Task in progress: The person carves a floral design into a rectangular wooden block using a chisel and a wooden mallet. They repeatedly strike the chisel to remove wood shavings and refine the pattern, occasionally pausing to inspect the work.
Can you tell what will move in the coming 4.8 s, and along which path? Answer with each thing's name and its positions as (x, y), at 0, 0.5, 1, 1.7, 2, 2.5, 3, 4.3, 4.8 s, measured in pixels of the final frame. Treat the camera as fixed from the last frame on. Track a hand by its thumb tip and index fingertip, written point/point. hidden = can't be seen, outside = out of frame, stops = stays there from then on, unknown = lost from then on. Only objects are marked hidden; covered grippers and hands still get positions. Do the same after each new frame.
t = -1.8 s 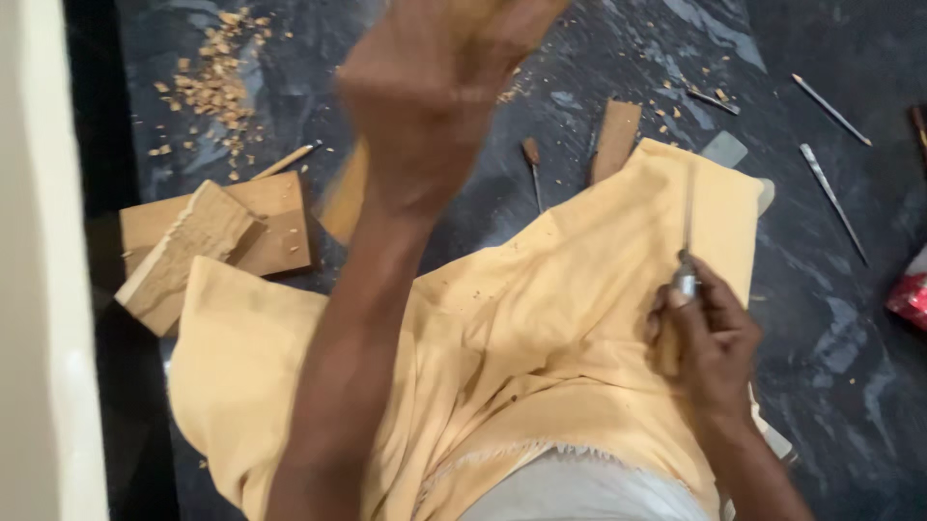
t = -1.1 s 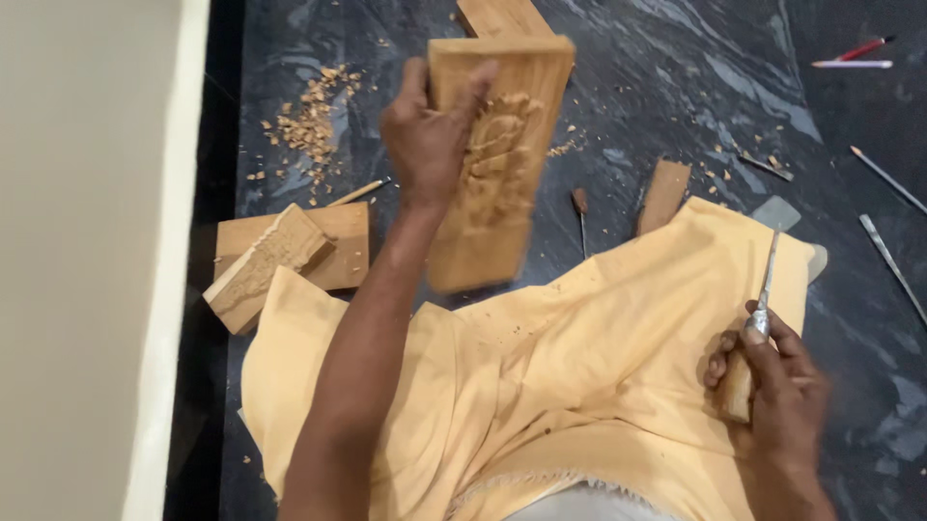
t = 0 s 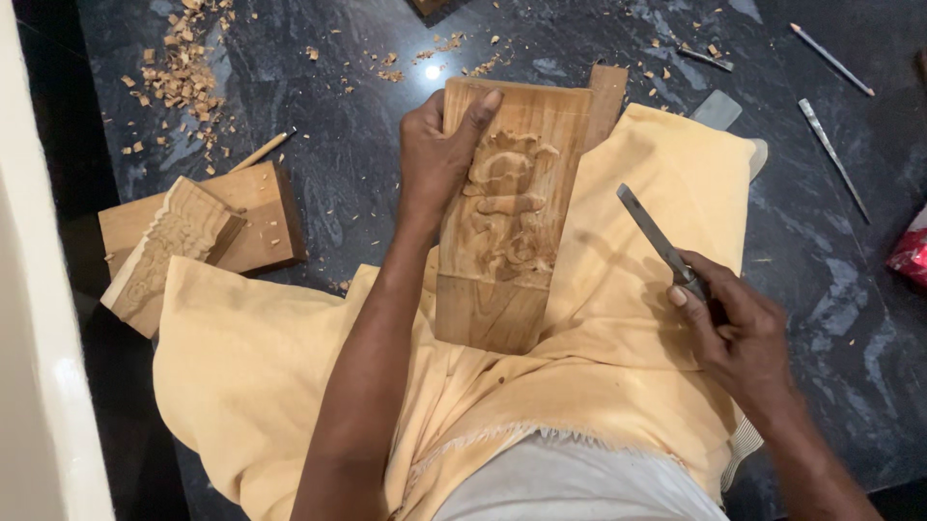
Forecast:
wooden block with carved relief and plain end: (508, 217) (489, 217) stops
flat chisel with wooden handle: (684, 275) (636, 244) (592, 237) (594, 246) (591, 247) (589, 264) (621, 237) (591, 261) (628, 250)
left hand: (493, 95)/(492, 105) (468, 94)/(467, 112) (470, 100)/(468, 115) (473, 105)/(460, 120) (471, 106)/(462, 121) (473, 107)/(461, 121) (476, 108)/(465, 123) stops
right hand: (673, 294)/(681, 256) (635, 264)/(636, 229) (598, 265)/(582, 225) (596, 270)/(573, 224) (594, 253)/(591, 210) (593, 297)/(593, 244) (614, 261)/(622, 216) (601, 300)/(593, 247) (626, 272)/(622, 249)

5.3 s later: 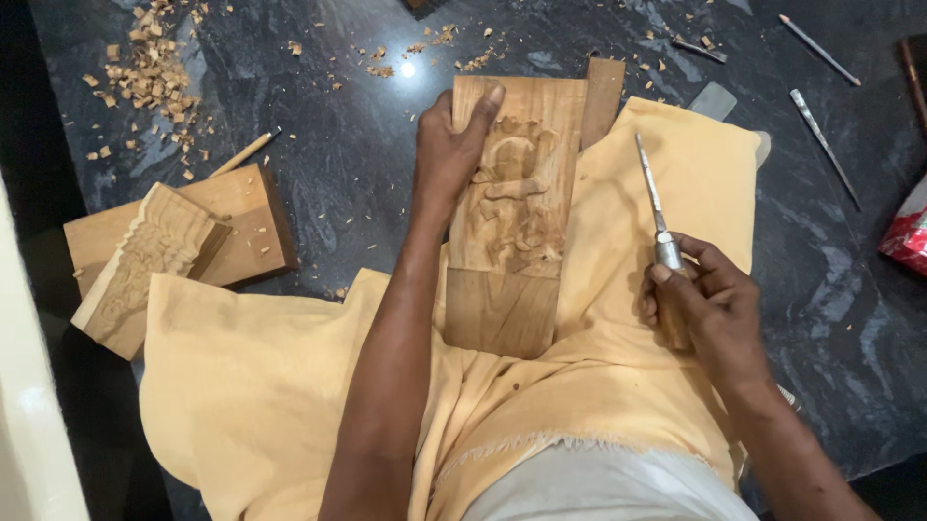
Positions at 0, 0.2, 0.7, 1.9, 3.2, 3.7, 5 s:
wooden block with carved relief and plain end: (510, 219) (511, 217) (510, 217) (479, 190) (411, 140) (410, 142) (380, 169)
flat chisel with wooden handle: (665, 243) (662, 243) (733, 204) (699, 233) (682, 222) (677, 218) (669, 214)
left hand: (496, 92)/(491, 99) (472, 74)/(482, 105) (479, 85)/(482, 108) (430, 77)/(443, 122) (368, 199)/(382, 207) (397, 191)/(349, 92) (404, 220)/(374, 181)
right hand: (659, 268)/(657, 243) (658, 269)/(656, 247) (736, 257)/(724, 206) (702, 271)/(689, 234) (681, 260)/(671, 229) (676, 253)/(667, 220) (669, 250)/(663, 220)

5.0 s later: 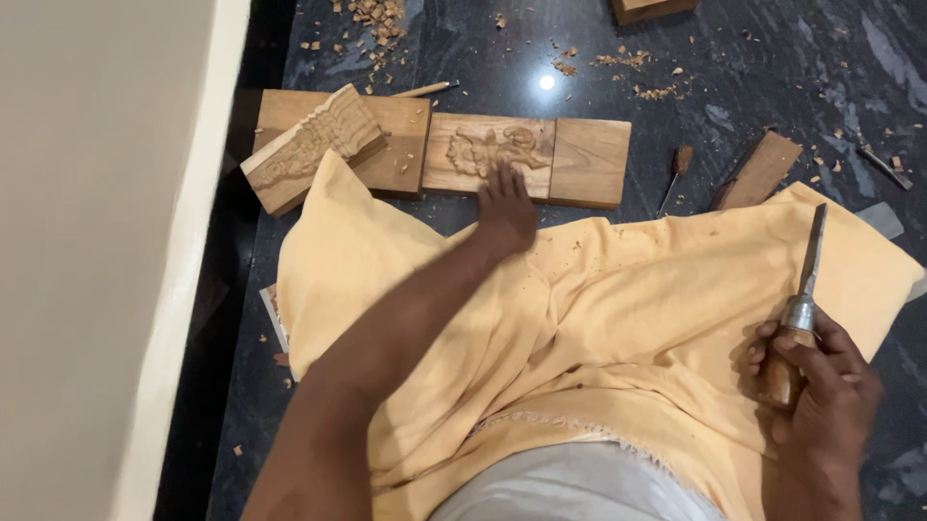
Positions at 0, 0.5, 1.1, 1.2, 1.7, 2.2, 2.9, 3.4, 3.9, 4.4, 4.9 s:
flat chisel with wooden handle: (800, 308) (787, 297) (693, 290) (680, 294) (647, 291) (647, 176) (646, 155) (624, 130) (610, 126) stops
long dark wooden block mallet: (759, 174) (759, 174) (759, 174) (759, 174) (759, 174) (759, 174) (773, 179) stops
left hand: (523, 213)/(513, 169) (557, 232)/(529, 185) (616, 264)/(644, 223) (626, 270)/(675, 219) (668, 317)/(695, 276) (659, 195)/(685, 133) (713, 183)/(705, 91) (670, 124)/(675, 66) (680, 116)/(652, 79) (679, 117)/(648, 88) (678, 117)/(647, 77)
right hand: (784, 341)/(789, 313) (768, 331)/(782, 293) (692, 320)/(686, 286) (689, 332)/(677, 294) (729, 315)/(674, 294) (666, 251)/(683, 226) (748, 192)/(794, 166) (743, 194)/(759, 202) (760, 193)/(755, 200) stops

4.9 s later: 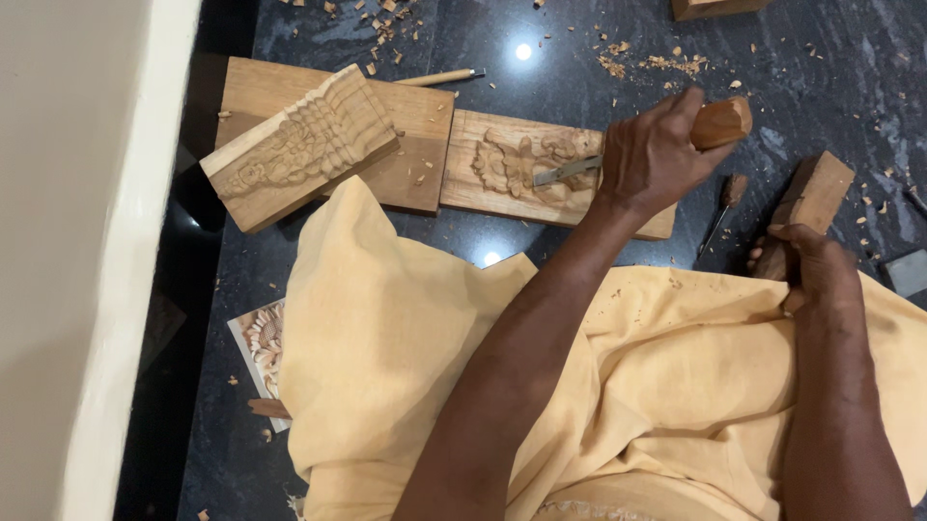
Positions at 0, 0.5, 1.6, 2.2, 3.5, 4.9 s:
long dark wooden block mallet: (804, 213) (895, 203) (788, 134) (778, 139) (856, 172) (802, 111)
left hand: (732, 146)/(702, 96) (702, 139)/(691, 116) (692, 140)/(690, 122) (680, 138)/(685, 107) (701, 128)/(694, 94) (693, 132)/(691, 85)
right hand: (779, 230)/(775, 233) (833, 210)/(872, 185) (769, 200)/(805, 163) (755, 207)/(812, 154) (777, 221)/(838, 181) (764, 196)/(829, 137)

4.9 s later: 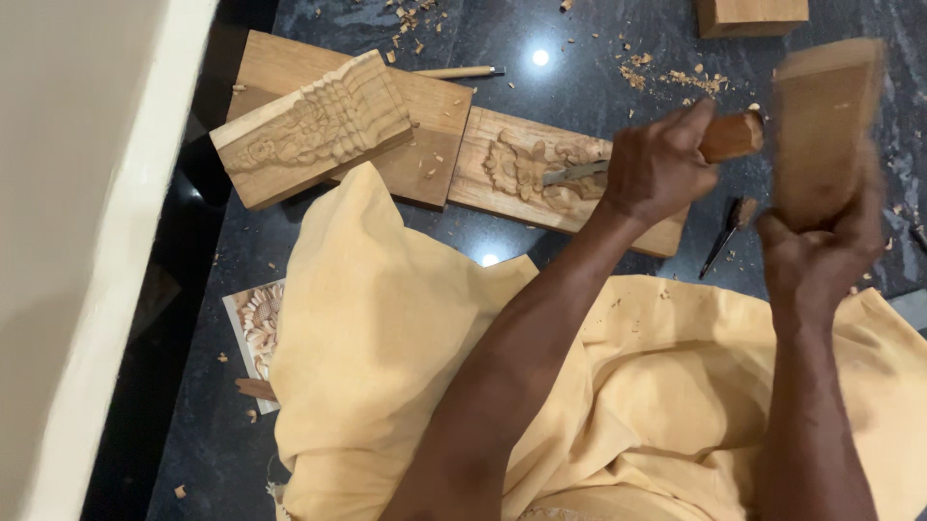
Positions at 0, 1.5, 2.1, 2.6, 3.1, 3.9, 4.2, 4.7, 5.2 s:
long dark wooden block mallet: (823, 140) (878, 193) (882, 197) (827, 128) (803, 134) (896, 172) (895, 180) (893, 189) (870, 169)
left hand: (709, 150)/(712, 104) (708, 151)/(717, 105) (709, 135)/(715, 99) (707, 148)/(717, 103) (697, 152)/(712, 109) (720, 144)/(729, 92) (711, 138)/(721, 92) (713, 135)/(723, 84) (706, 153)/(717, 116)
right hand: (775, 222)/(848, 169) (794, 230)/(879, 195) (805, 215)/(887, 187) (763, 200)/(835, 151) (773, 200)/(822, 163) (802, 228)/(890, 188) (802, 228)/(889, 193) (806, 230)/(885, 197) (770, 192)/(877, 146)

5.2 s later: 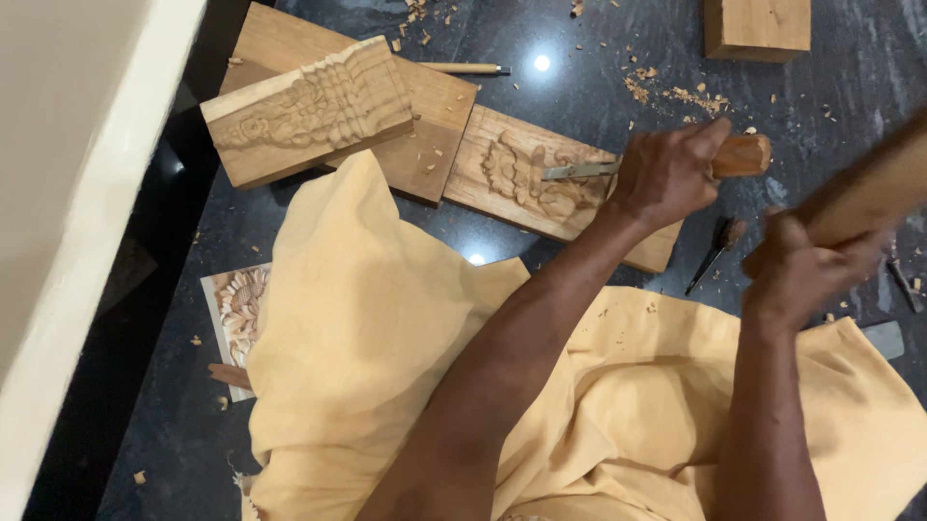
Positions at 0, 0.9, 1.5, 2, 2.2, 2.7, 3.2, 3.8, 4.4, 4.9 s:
flat chisel with wooden handle: (659, 164) (664, 155) (658, 153) (659, 150) (657, 148) (654, 155) (652, 158) (648, 155) (647, 151) (639, 151)
long dark wooden block mallet: (860, 200) (871, 216) (874, 228) (876, 230) (876, 225) (873, 138) (803, 151) (848, 142) (886, 173) (877, 123)
left hand: (704, 170)/(719, 134) (718, 158)/(732, 109) (708, 156)/(721, 113) (709, 149)/(723, 100) (710, 144)/(719, 101) (703, 156)/(710, 127) (701, 156)/(713, 122) (691, 156)/(706, 122) (690, 151)/(706, 110) (686, 148)/(691, 119)
right hand: (762, 213)/(869, 178) (784, 239)/(880, 211) (800, 235)/(883, 216) (807, 235)/(882, 217) (807, 235)/(884, 214) (765, 206)/(864, 164) (741, 216)/(819, 164) (751, 214)/(842, 169) (778, 203)/(887, 166) (766, 207)/(863, 151)

